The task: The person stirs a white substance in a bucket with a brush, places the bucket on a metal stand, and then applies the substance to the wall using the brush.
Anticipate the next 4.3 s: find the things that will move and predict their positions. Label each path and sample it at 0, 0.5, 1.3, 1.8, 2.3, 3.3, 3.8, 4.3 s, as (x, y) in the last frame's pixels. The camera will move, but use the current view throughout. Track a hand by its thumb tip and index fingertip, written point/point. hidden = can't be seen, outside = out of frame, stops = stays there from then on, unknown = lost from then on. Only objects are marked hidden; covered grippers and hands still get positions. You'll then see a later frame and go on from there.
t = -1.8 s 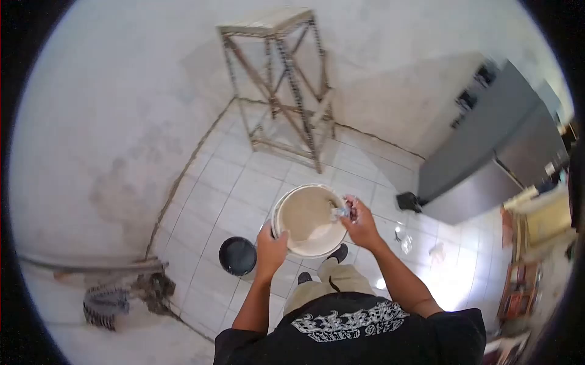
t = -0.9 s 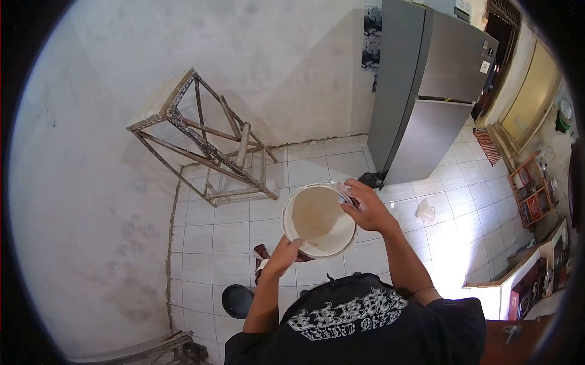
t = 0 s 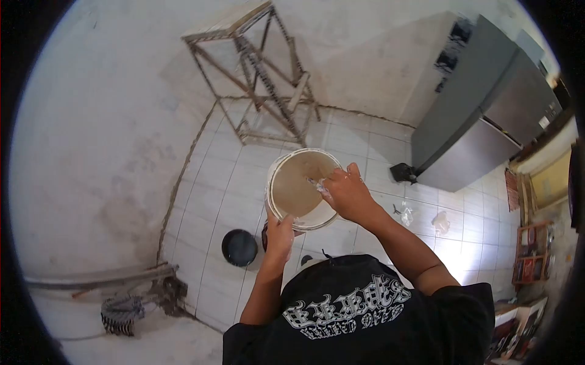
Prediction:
white plastic paint bucket: (304, 189) (252, 200) (295, 126) (305, 111) (318, 106) (344, 95) (346, 103) (340, 101)
paintbrush with blue and white handle: (316, 184) (245, 189) (291, 117) (295, 104) (314, 95) (345, 92) (336, 97) (333, 99)
left hand: (292, 216)/(278, 194) (249, 229)/(232, 213) (295, 147)/(273, 138) (306, 130)/(284, 120) (317, 125)/(299, 111) (343, 108)/(326, 99) (341, 116)/(327, 104) (333, 116)/(319, 101)
right hand: (325, 196)/(326, 190) (250, 195)/(254, 189) (294, 119)/(297, 119) (299, 105)/(299, 106) (319, 100)/(319, 100) (347, 92)/(349, 94) (341, 101)/(341, 102) (337, 99)/(336, 99)

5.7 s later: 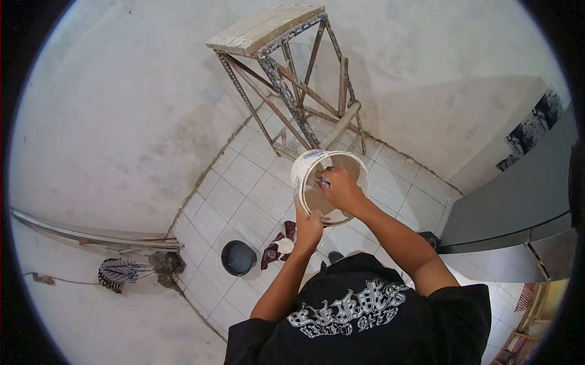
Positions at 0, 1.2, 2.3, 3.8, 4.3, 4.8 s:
white plastic paint bucket: (329, 187) (344, 186) (344, 179) (325, 189) (318, 183) (305, 184)
paintbrush with blue and white handle: (321, 181) (332, 193) (335, 174) (320, 182) (305, 195) (311, 173)
left hand: (316, 214)/(303, 189) (331, 210)/(319, 186) (330, 203)/(319, 179) (316, 217)/(303, 197) (307, 213)/(293, 188) (299, 213)/(281, 192)
right hand: (319, 184)/(320, 182) (339, 198)/(337, 195) (337, 180)/(334, 174) (318, 187)/(317, 183) (312, 197)/(309, 194) (316, 181)/(319, 178)

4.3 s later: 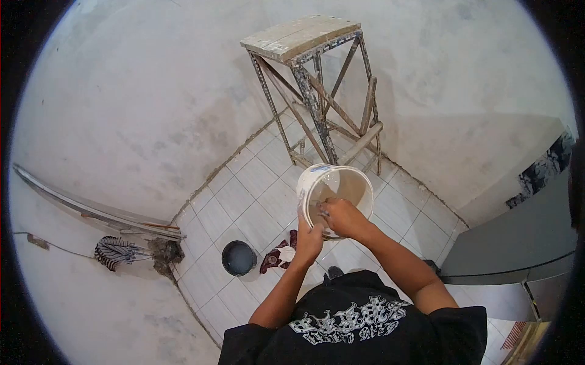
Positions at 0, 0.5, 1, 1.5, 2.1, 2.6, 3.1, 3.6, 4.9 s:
white plastic paint bucket: (335, 200) (322, 199) (318, 202) (317, 210) (311, 207) (306, 204) (310, 201) (311, 200) (303, 203)
paintbrush with blue and white handle: (321, 210) (329, 188) (314, 195) (304, 202) (301, 203) (296, 206) (310, 188) (302, 206) (293, 196)
left hand: (319, 227)/(310, 201) (312, 226)/(297, 203) (305, 229)/(292, 208) (305, 236)/(293, 214) (297, 233)/(285, 210) (293, 230)/(279, 208) (296, 229)/(284, 207) (297, 225)/(287, 204) (291, 229)/(279, 206)
right hand: (327, 213)/(325, 209) (333, 197)/(336, 195) (315, 197)/(314, 195) (310, 208)/(310, 205) (304, 206)/(301, 202) (305, 210)/(302, 205) (312, 199)/(312, 195) (313, 212)/(311, 207) (299, 208)/(298, 205)

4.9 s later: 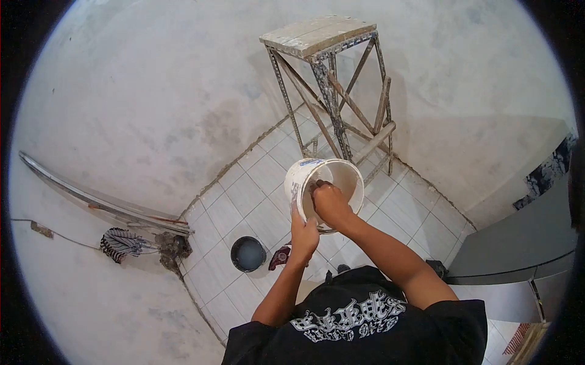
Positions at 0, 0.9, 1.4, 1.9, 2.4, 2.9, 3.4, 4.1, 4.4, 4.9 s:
white plastic paint bucket: (324, 193) (333, 185) (333, 187) (333, 186) (335, 190) (329, 189) (334, 189) (338, 194) (336, 193) (348, 200)
paintbrush with blue and white handle: (314, 187) (327, 177) (339, 180) (336, 174) (328, 181) (328, 178) (328, 179) (335, 193) (337, 181) (339, 190)
left hand: (312, 218)/(300, 196) (318, 217)/(310, 194) (320, 212)/(309, 192) (318, 211)/(307, 189) (322, 213)/(312, 192) (314, 212)/(307, 192) (318, 213)/(313, 190) (325, 217)/(318, 196) (321, 215)/(312, 194) (332, 219)/(326, 197)
right hand: (319, 198)/(319, 196) (327, 182)/(324, 175) (343, 187)/(345, 185) (335, 177)/(333, 178) (330, 183)/(329, 180) (331, 184)/(331, 182) (334, 182)/(328, 176) (338, 193)/(340, 194) (337, 184)/(337, 184) (342, 192)/(342, 190)

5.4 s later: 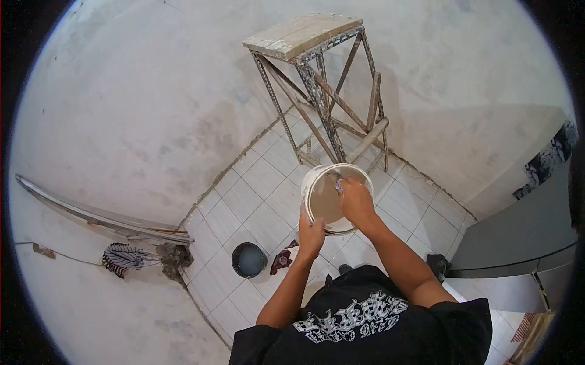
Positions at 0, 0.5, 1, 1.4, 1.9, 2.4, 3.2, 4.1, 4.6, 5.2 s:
white plastic paint bucket: (337, 199) (345, 190) (359, 175) (385, 151) (393, 126) (392, 112) (390, 131) (391, 134) (391, 126) (390, 127)
paintbrush with blue and white handle: (338, 184) (341, 176) (373, 164) (409, 142) (413, 117) (422, 103) (406, 117) (402, 107) (395, 110) (395, 127)
left hand: (320, 220)/(312, 199) (325, 217)/(323, 196) (341, 192)/(332, 175) (367, 164)/(361, 146) (377, 129)/(375, 121) (381, 117)/(378, 111) (384, 133)/(377, 131) (385, 137)/(377, 135) (386, 127)/(380, 126) (384, 128)/(378, 129)
right hand: (342, 193)/(341, 189) (343, 182)/(347, 178) (389, 163)/(385, 162) (428, 146)/(424, 146) (432, 119)/(426, 120) (425, 114)/(420, 112) (405, 118)/(404, 119) (402, 111)/(401, 111) (395, 110)/(394, 110) (394, 127)/(393, 127)

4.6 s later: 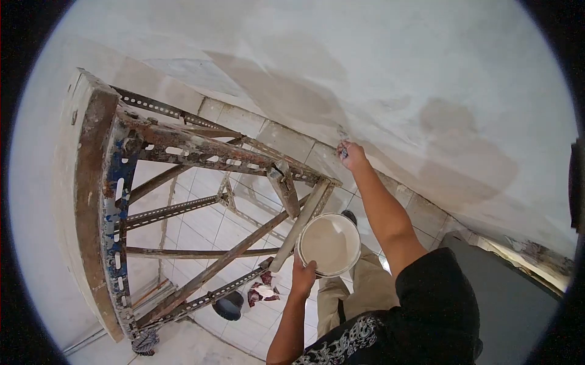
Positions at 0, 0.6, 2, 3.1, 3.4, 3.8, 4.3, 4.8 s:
white plastic paint bucket: (328, 245) (326, 245) (323, 247) (340, 238) (357, 220) (351, 229) (357, 243) (383, 256)
paintbrush with blue and white handle: (343, 141) (346, 143) (418, 173) (460, 165) (488, 152) (438, 169) (499, 177) hidden
left hand: (316, 266)/(307, 245) (312, 263)/(305, 248) (306, 264)/(299, 239) (311, 259)/(310, 231) (330, 243)/(330, 213) (325, 256)/(322, 223) (326, 264)/(327, 235) (350, 275)/(353, 242)
right hand: (342, 139)/(341, 141) (345, 143)/(344, 144) (413, 180)/(410, 181) (455, 171)/(449, 173) (479, 178)/(469, 168) (436, 173)/(432, 178) (491, 193)/(484, 186) unknown

